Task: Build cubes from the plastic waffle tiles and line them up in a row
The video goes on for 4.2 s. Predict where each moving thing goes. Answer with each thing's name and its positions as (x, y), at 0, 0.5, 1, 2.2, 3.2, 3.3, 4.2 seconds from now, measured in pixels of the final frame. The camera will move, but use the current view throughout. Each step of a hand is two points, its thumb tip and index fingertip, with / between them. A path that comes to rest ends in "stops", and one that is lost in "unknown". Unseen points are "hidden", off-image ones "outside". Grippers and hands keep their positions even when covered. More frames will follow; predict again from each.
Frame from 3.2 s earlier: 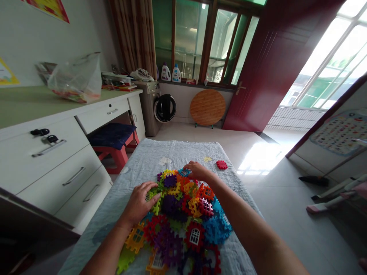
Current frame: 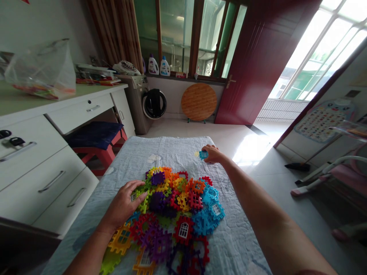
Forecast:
light blue waffle tile: (210, 194) (210, 194) (210, 194) (210, 194) (201, 178) (203, 176) (205, 178)
red tile with white window: (183, 230) (183, 230) (183, 230) (183, 230) (180, 225) (179, 221) (164, 210)
left hand: (146, 193)/(145, 185) (146, 193)/(145, 185) (146, 193)/(144, 185) (146, 193)/(144, 185) outside/(204, 255) (190, 266)/(200, 252) (140, 187)/(140, 180)
right hand: (205, 161)/(202, 152) (204, 163)/(200, 153) (204, 164)/(200, 155) (201, 163)/(199, 150) (197, 186)/(199, 173) (200, 180)/(202, 170) (208, 194)/(211, 185)

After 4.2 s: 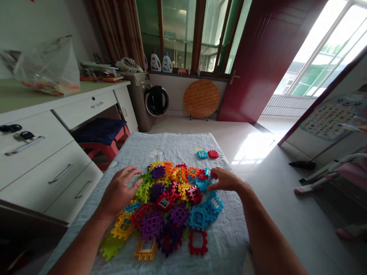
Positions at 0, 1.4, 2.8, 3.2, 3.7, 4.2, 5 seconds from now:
light blue waffle tile: (205, 173) (211, 170) (193, 156) stops
right hand: (208, 188)/(211, 180) (210, 175)/(211, 168) (193, 161)/(190, 152) (193, 161)/(190, 152) (193, 160)/(191, 152) (192, 159)/(190, 149) (197, 175)/(194, 167)

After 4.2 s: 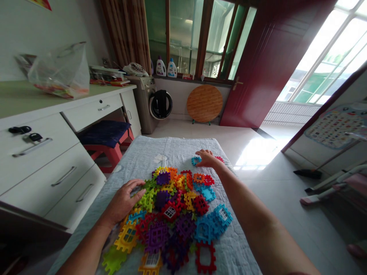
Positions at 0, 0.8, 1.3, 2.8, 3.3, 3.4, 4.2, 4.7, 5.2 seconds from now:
light blue waffle frame tiles: (205, 192) (205, 192) (205, 192) (205, 192) (205, 192) (205, 192) (214, 188) (212, 179) (203, 191)
orange waffle frame tile: (199, 178) (201, 178) (209, 180) (223, 179) hidden hidden hidden hidden (230, 181)
red waffle frame tile: (209, 180) (207, 178) (214, 181) hidden (215, 181) (215, 184) hidden hidden (220, 182)
right hand: (197, 166)/(195, 155) (203, 183)/(199, 174) (212, 187)/(205, 176) (199, 190)/(200, 186) (214, 184)/(212, 185) (214, 192)/(210, 185) (219, 185)/(213, 182) (211, 178)/(206, 173) (206, 197)/(195, 185)

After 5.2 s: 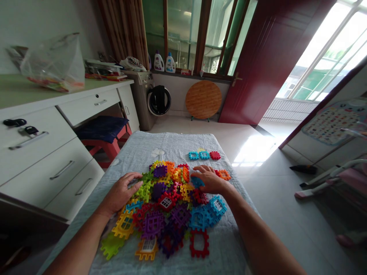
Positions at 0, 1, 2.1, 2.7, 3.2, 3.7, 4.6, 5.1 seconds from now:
light blue waffle tile: (194, 156) (194, 156) (194, 156) hidden hidden hidden (203, 152) (202, 152)
light blue waffle frame tiles: (198, 182) (201, 175) (201, 178) (192, 156) (181, 156) (181, 156) (194, 156) (194, 156)
right hand: (202, 189)/(191, 178) (206, 178)/(201, 168) (205, 185)/(197, 174) (192, 164)/(190, 154) (182, 162)/(181, 153) (182, 162)/(181, 153) (206, 158)/(202, 151) (202, 159)/(199, 146)

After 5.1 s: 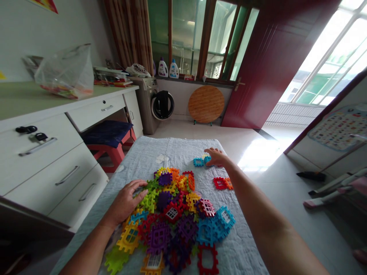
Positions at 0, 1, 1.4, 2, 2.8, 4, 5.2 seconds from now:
light blue waffle frame tiles: (198, 163) (208, 159) stops
orange waffle frame tile: (229, 183) (229, 183) (229, 183) (227, 183) (225, 182) (202, 184) (209, 184)
right hand: (207, 165)/(204, 152) (211, 164)/(208, 156) (212, 161)/(210, 150) (220, 189)/(217, 180) (221, 185)/(219, 179) (196, 188)/(194, 178) (208, 189)/(205, 177)

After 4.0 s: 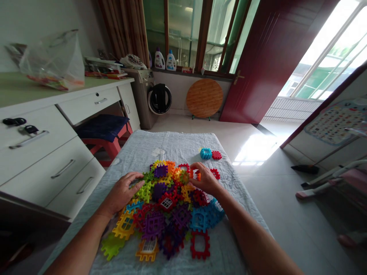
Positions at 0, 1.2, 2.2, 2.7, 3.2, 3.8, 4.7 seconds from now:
orange waffle frame tile: (195, 175) (204, 175) (192, 155) stops
purple waffle tile: (160, 190) (160, 190) (160, 190) (160, 190) (160, 190) (160, 190) (169, 182)
left hand: (143, 183)/(143, 178) (144, 183)/(143, 179) (143, 183)/(143, 178) (143, 183)/(143, 178) (141, 174)/(143, 170) (161, 165)/(164, 165) (147, 178)/(150, 172)
right hand: (190, 179)/(189, 170) (202, 181)/(200, 169) (192, 161)/(189, 150) (192, 161)/(190, 154) (190, 161)/(187, 151) (185, 176)/(179, 171) (174, 179)/(169, 172)

